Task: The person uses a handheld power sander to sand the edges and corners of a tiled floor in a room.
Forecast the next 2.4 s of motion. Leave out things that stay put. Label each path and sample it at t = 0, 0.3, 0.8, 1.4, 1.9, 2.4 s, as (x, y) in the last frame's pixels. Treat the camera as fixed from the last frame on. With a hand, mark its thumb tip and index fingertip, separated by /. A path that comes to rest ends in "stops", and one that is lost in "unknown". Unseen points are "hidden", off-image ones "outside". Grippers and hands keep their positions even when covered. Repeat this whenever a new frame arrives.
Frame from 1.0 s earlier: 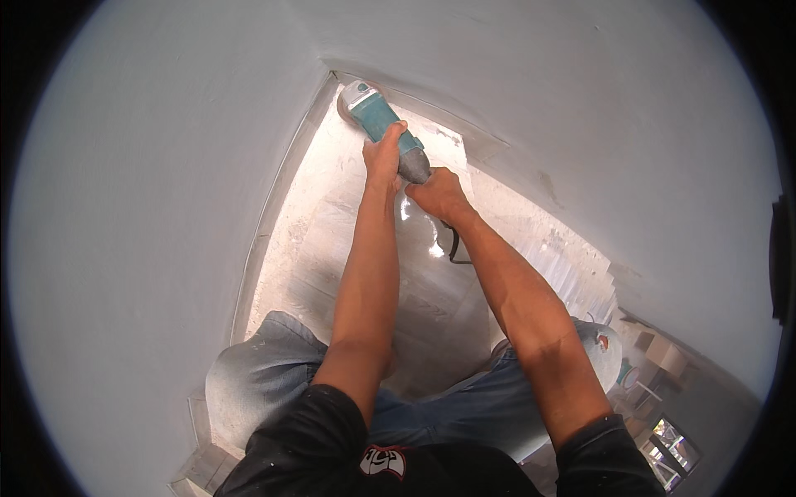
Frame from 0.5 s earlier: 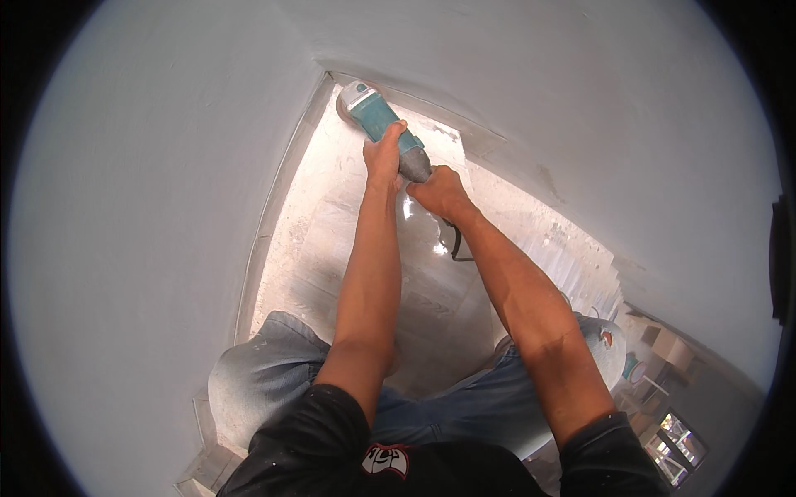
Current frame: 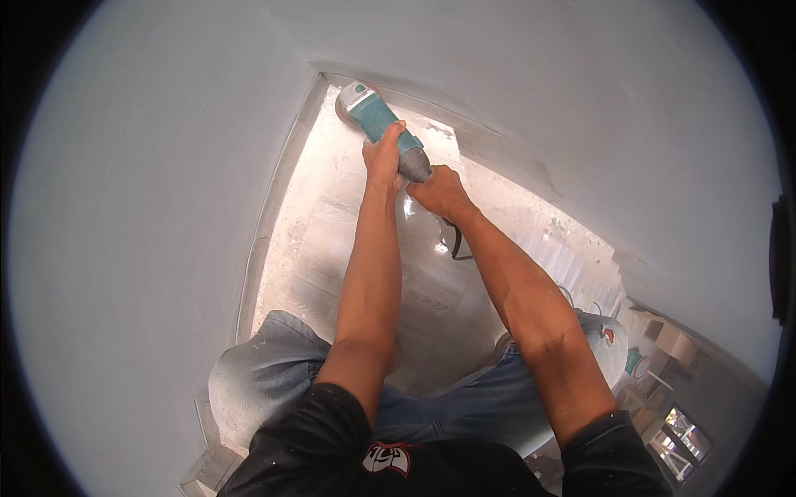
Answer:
teal handheld power sander: (382, 127) (383, 128) (394, 133) (404, 137) (416, 141) (421, 147)
left hand: (401, 121)/(393, 126) (405, 123)/(396, 127) (413, 129)/(406, 132) (423, 136)/(416, 137) (433, 141)/(425, 142) (440, 147)/(432, 146)
right hand: (412, 190)/(424, 189) (415, 190)/(426, 190) (424, 195)/(434, 194) (433, 199)/(442, 198) (442, 203)/(450, 202) (447, 209)/(456, 208)

